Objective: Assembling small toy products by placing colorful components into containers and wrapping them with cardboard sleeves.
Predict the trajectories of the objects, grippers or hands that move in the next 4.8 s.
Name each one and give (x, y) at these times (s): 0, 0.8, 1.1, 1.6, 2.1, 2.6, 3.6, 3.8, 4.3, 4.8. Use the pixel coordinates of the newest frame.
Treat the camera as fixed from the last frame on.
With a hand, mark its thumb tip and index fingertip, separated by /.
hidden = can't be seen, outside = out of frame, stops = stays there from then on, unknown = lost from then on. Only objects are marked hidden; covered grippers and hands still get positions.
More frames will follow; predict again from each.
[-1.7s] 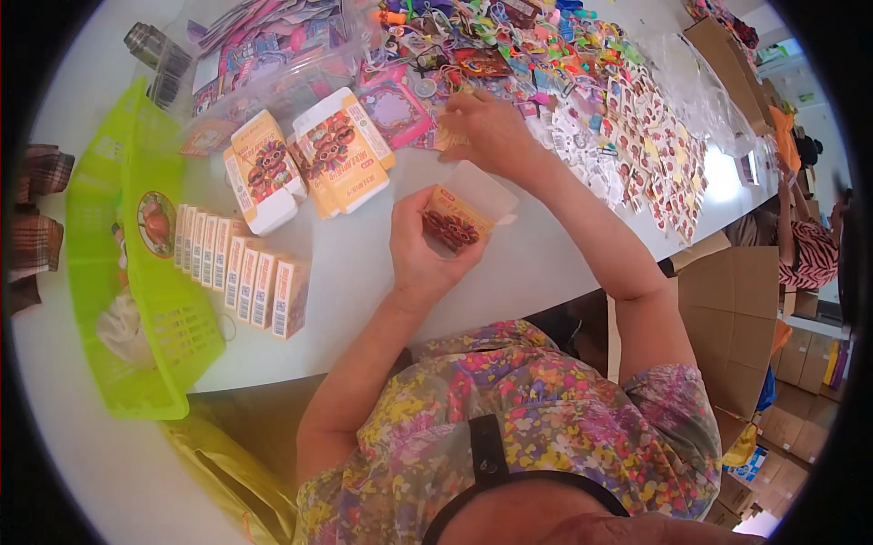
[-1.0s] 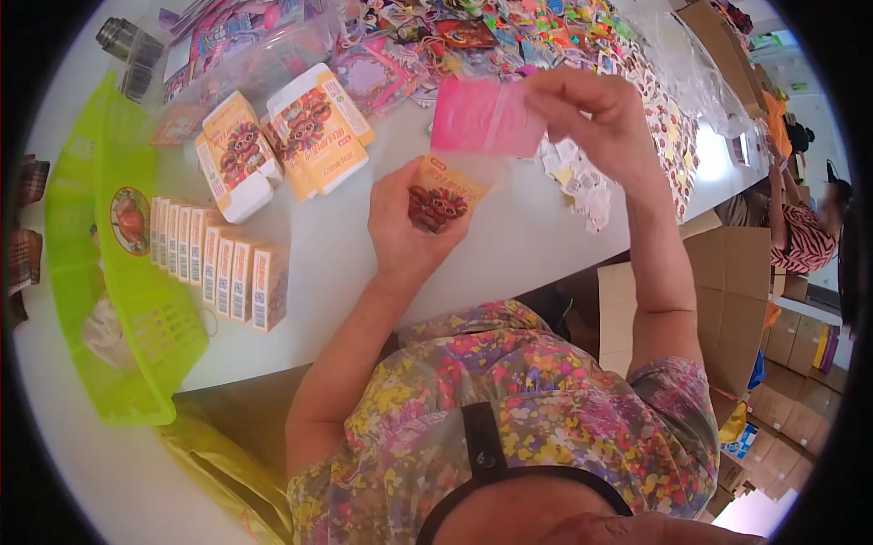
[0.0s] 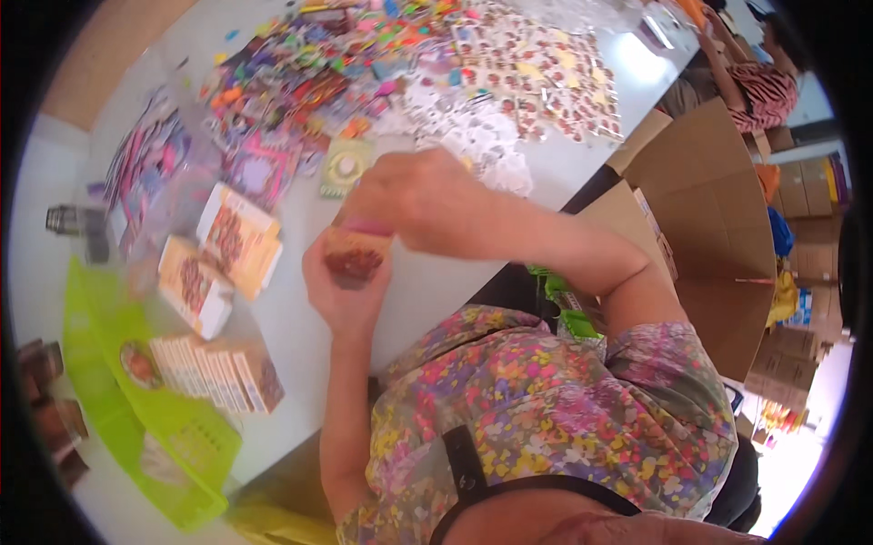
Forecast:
orange cartoon-printed cardboard box: (356, 255) (358, 253) (358, 251) (360, 252) (370, 250) (366, 246) (356, 234) (360, 236) stops
flat pink packet: (366, 225) (365, 230) (365, 227) (370, 222) (365, 213) (368, 221) (355, 205) hidden hidden hidden
small red toy charm with green loop: hidden hidden hidden hidden hidden hidden (346, 163) (344, 185) (335, 214) (345, 221)
left hand: (392, 260)/(338, 229) (388, 260)/(333, 231) (388, 258)/(330, 228) (390, 256)/(331, 228) (391, 251)/(336, 228) (395, 252)/(333, 229) (386, 240)/(326, 223) (388, 240)/(328, 225) (381, 241)/(321, 230) (381, 243)/(322, 230)
right hand: (383, 219)/(356, 210) (467, 80)/(475, 85) (468, 73)/(477, 81) (482, 63)/(476, 68) (382, 220)/(359, 222) (315, 112)/(314, 103) (333, 136)/(313, 139) (350, 190)/(332, 173) (356, 212)/(325, 203) (355, 205)/(327, 198)

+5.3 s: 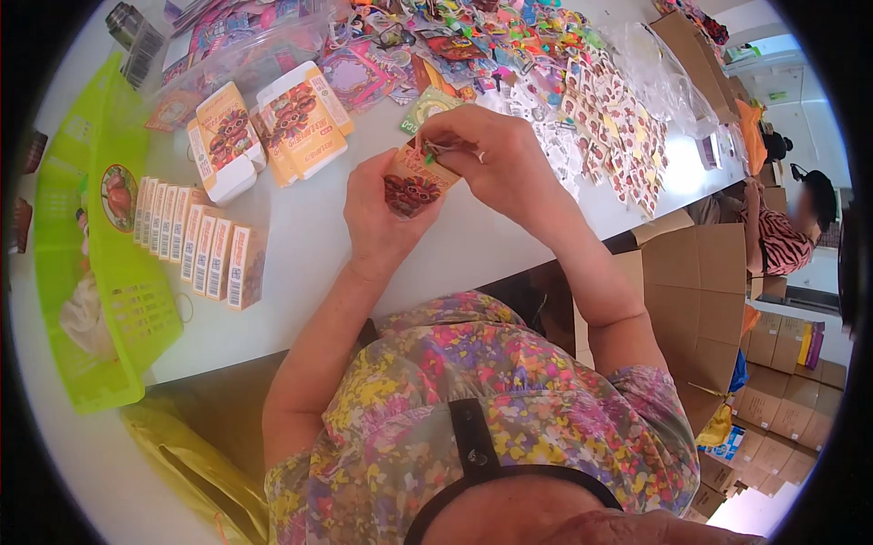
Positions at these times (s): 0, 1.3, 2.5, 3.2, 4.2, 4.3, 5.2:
orange cartoon-printed cardboard box: (416, 183) (417, 180) (407, 178) (404, 177) (431, 277) (433, 279) (430, 288)
small red toy charm with green loop: (428, 151) hidden (405, 153) hidden hidden hidden hidden
left hand: (434, 196)/(396, 154) (439, 197)/(397, 153) (434, 195)/(381, 153) (435, 192)/(377, 150) (417, 256)/(407, 241) (417, 253)/(407, 242) (425, 286)/(415, 266)
right hand: (448, 152)/(431, 133) (440, 139)/(434, 120) (457, 56)/(448, 36) (434, 182)/(432, 152) (450, 231)/(446, 229) (451, 242)/(445, 239) (453, 270)/(443, 255)

